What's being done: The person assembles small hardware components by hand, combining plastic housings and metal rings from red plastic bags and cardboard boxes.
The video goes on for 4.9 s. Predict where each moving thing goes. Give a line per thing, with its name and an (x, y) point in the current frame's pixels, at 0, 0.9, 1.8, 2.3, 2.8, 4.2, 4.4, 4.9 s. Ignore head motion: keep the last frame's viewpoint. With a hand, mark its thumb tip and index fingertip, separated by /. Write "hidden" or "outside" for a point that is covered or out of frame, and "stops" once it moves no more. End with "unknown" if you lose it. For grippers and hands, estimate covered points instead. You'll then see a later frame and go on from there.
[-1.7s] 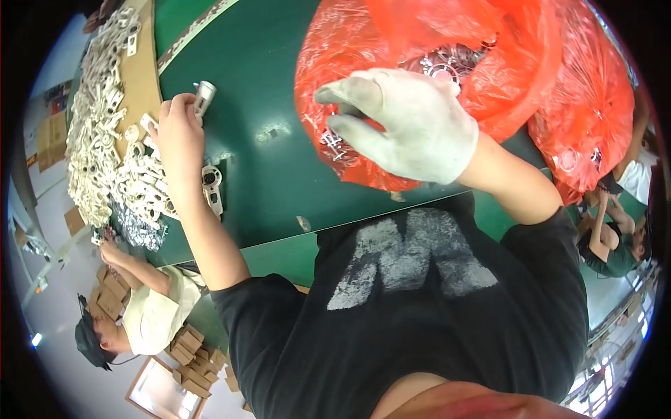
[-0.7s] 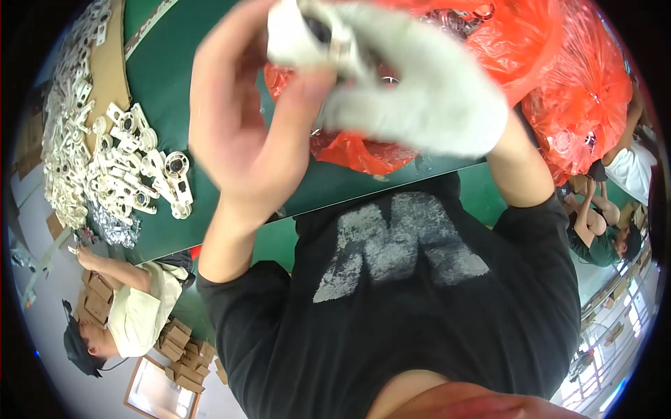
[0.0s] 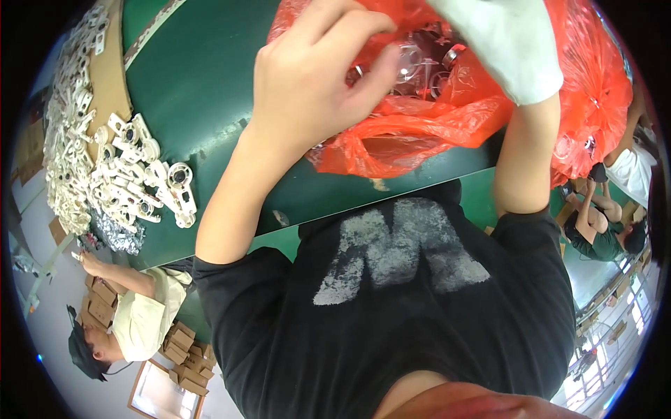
red plastic bag of chrome parts: (419, 89) (404, 80) stops
white plastic housing: hidden (375, 35) (395, 20) (380, 54) (372, 62) (357, 69) (304, 29) hidden
chrome ring cover: hidden hidden (297, 71) (345, 60) (344, 60) (344, 77) (264, 30) hidden
left hand: (372, 57)/(379, 22) (357, 61)/(342, 54) (252, 42)/(292, 47) (350, 91)/(345, 70) (348, 90)/(343, 36) (347, 85)/(363, 51) (257, 15)/(272, 13) (167, 174)/(132, 174)
right hand: outside (369, 67)/(367, 48) (378, 58)/(370, 46) (376, 66)/(367, 30) (366, 74)/(354, 40) (344, 93)/(360, 84) (347, 75)/(353, 37) (356, 70)/(347, 43)

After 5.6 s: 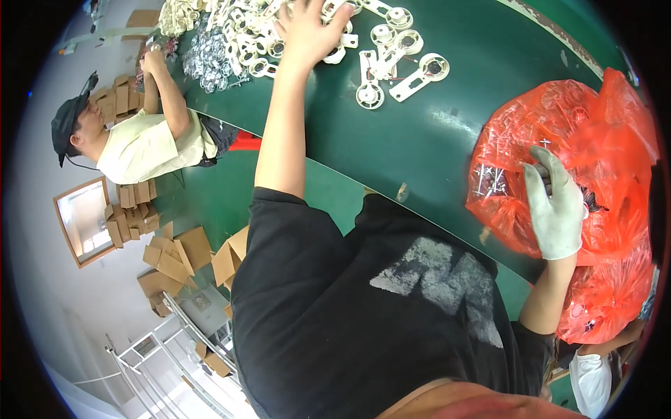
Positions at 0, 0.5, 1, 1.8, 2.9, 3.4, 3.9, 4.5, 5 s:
bunch of white plastic housings: (351, 31) (432, 59) (414, 61) stops
white plastic housing: hidden hidden (468, 3) outside hidden hidden hidden hidden hidden
white plastic housing: hidden hidden hidden hidden (524, 236) (566, 249) (566, 244) (543, 201) (534, 192)
chrome ring cover: hidden hidden hidden hidden (578, 231) (578, 231) (573, 215) (596, 188) (577, 174)
left hand: (345, 7)/outside (449, 68)/(443, 44) (467, 16)/outside outside (528, 239)/(538, 209) (511, 200)/(529, 183) (530, 195)/(545, 184) (546, 172)/(572, 170) (528, 199)/(555, 163)
right hand: (531, 168)/(536, 150) (525, 170)/(532, 154) (528, 173)/(533, 155) (552, 205)/(550, 193) (511, 252)/(554, 238) (552, 247)/(556, 241) (556, 242)/(562, 236) (544, 208)/(548, 196) (533, 203)/(536, 185)

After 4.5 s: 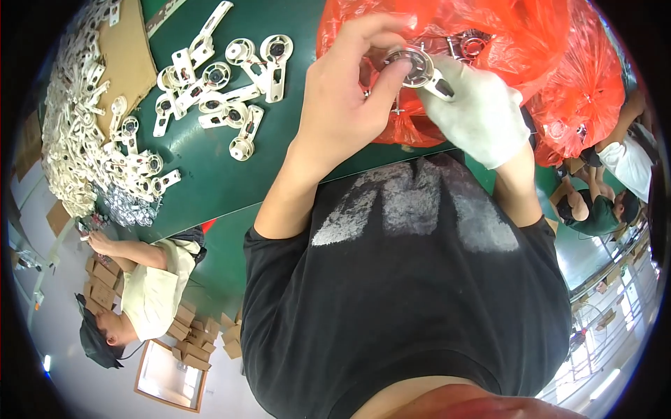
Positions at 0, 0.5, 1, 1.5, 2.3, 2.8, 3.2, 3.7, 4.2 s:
white plastic housing: (426, 76) (408, 79) (413, 96) (403, 100) hidden hidden hidden hidden hidden
chrome ring cover: (411, 67) (380, 75) (399, 93) (406, 111) hidden hidden hidden hidden hidden
white plastic housing: (276, 63) (276, 63) (276, 63) (276, 63) (276, 63) (351, 54) (515, 81) (478, 86) (444, 92)
chrome ring cover: hidden hidden hidden hidden hidden hidden (439, 70) (441, 77) (431, 82)
left hand: (392, 62)/(414, 35) (401, 97)/(392, 47) (387, 108)/(412, 64) (414, 122)/(423, 84) outside (351, 47)/(334, 23) (426, 86)/(446, 65) (453, 103)/(452, 52) (427, 100)/(436, 56)
right hand: (429, 84)/(429, 66) (414, 91)/(406, 69) (406, 111)/(402, 95) (389, 128)/(391, 112) (390, 104)/(383, 82) (401, 103)/(416, 55) (495, 85)/(494, 73) (469, 103)/(457, 82) (440, 110)/(426, 80)

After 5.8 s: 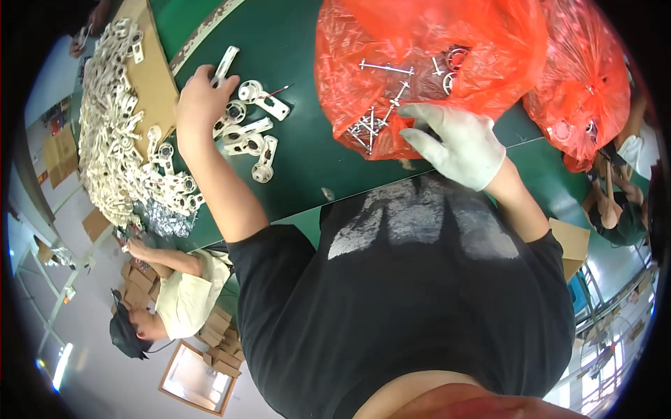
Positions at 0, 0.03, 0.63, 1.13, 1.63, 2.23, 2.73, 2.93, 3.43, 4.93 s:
white plastic housing: hidden hidden (474, 108) (500, 113) (486, 110) (418, 113) (413, 119) (416, 119) (414, 135) hidden
chrome ring cover: hidden hidden hidden hidden (340, 28) (396, 111) (391, 113) (397, 111) (399, 127) hidden
white plastic housing: (224, 66) (224, 66) (224, 66) (224, 66) (224, 66) (224, 66) (224, 66) (224, 66) (224, 66) (240, 68)
left hand: (231, 69)/(210, 63) (231, 76)/(212, 70) (436, 113)/(461, 74) (381, 45)/(370, 14) (349, 33)/(334, 13) (394, 92)/(411, 66) (402, 133)/(401, 86) (414, 137)/(398, 86) (413, 146)/(401, 95) (240, 78)/(226, 58)
right hand: (413, 133)/(410, 109) (413, 133)/(411, 109) (469, 114)/(466, 92) (489, 121)/(496, 93) (475, 122)/(480, 87) (397, 135)/(407, 124) (405, 138)/(401, 120) (412, 137)/(405, 113) (412, 156)/(400, 135) (401, 145)/(393, 115)

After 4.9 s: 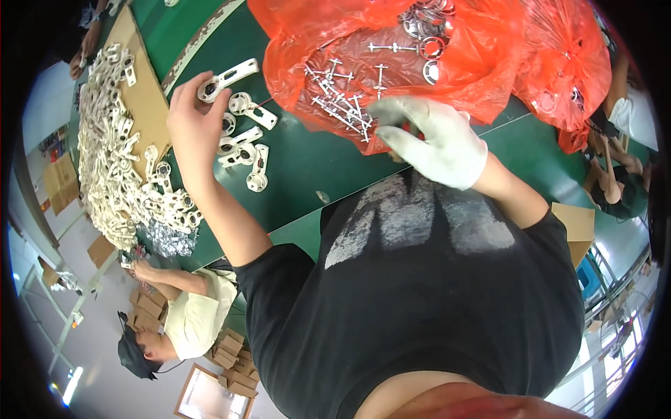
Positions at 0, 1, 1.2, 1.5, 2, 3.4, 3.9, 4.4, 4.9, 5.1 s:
white plastic housing: (225, 81) (436, 99) (415, 102) (409, 106) (396, 97) hidden hidden hidden hidden hidden
chrome ring cover: hidden (419, 90) (398, 93) (392, 100) (394, 109) hidden hidden hidden hidden hidden
white plastic housing with red wire: (252, 110) (252, 110) (252, 110) (252, 110) (252, 110) (255, 106) (398, 107) (506, 75) (426, 95) (399, 102)
chrome ring cover: hidden hidden hidden hidden (432, 72) (432, 72) (432, 72) (432, 81) (384, 80) (383, 95)
left hand: (227, 92)/(213, 74) (430, 118)/(425, 65) (416, 122)/(405, 68) (405, 125)/(398, 71) (405, 135)/(403, 60) (257, 97)/(238, 95) (355, 111)/(367, 77) (426, 88)/(440, 66) (382, 82)/(388, 67) (375, 84)/(380, 64)
right hand: (385, 137)/(375, 110) (439, 109)/(442, 89) (421, 115)/(421, 92) (414, 117)/(411, 93) (380, 119)/(376, 114) (393, 118)/(384, 99) (383, 153)/(374, 107) (485, 92)/(482, 80) (429, 108)/(428, 92) (400, 113)/(404, 96)

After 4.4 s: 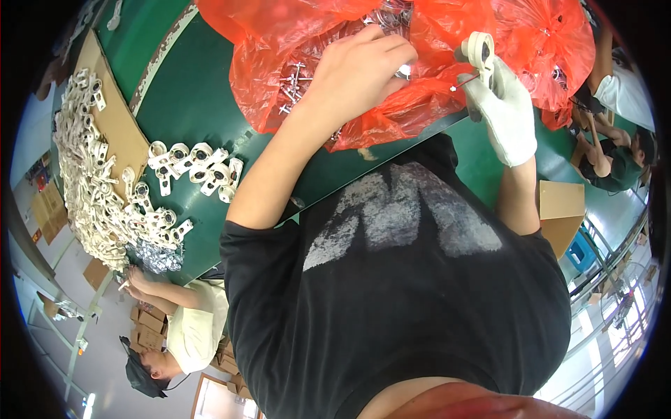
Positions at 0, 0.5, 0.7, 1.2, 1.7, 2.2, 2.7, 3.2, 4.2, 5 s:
red plastic bag of chrome parts: (356, 58) (356, 58) (356, 58) (356, 58) (356, 58) (356, 58) (356, 58) (356, 58) (338, 17) (354, 43)
white plastic housing with red wire: (481, 58) (397, 88) (372, 98) (373, 107) (371, 110) (348, 119) hidden hidden hidden hidden
chrome ring cover: (402, 70) (346, 77) (346, 93) (349, 105) (356, 118) (340, 130) hidden hidden hidden hidden
white plastic housing: hidden (171, 160) (171, 160) (171, 160) (171, 160) (171, 160) (173, 157) (174, 155) (417, 33) (365, 56)
left hand: (396, 78)/(409, 54) (344, 80)/(349, 62) (337, 83)/(339, 60) (355, 125)/(341, 77) (346, 136)/(349, 93) (358, 137)/(358, 101) (121, 63)/(124, 54) (178, 163)/(167, 152) outside (267, 58)/(276, 37)
right hand: (459, 78)/(455, 64) (399, 101)/(397, 83) (368, 110)/(371, 91) (377, 116)/(367, 94) (349, 141)/(353, 132) (339, 142)/(334, 117) (380, 121)/(367, 99) (352, 142)/(340, 126) (414, 46)/(417, 30) (381, 67)/(374, 43)

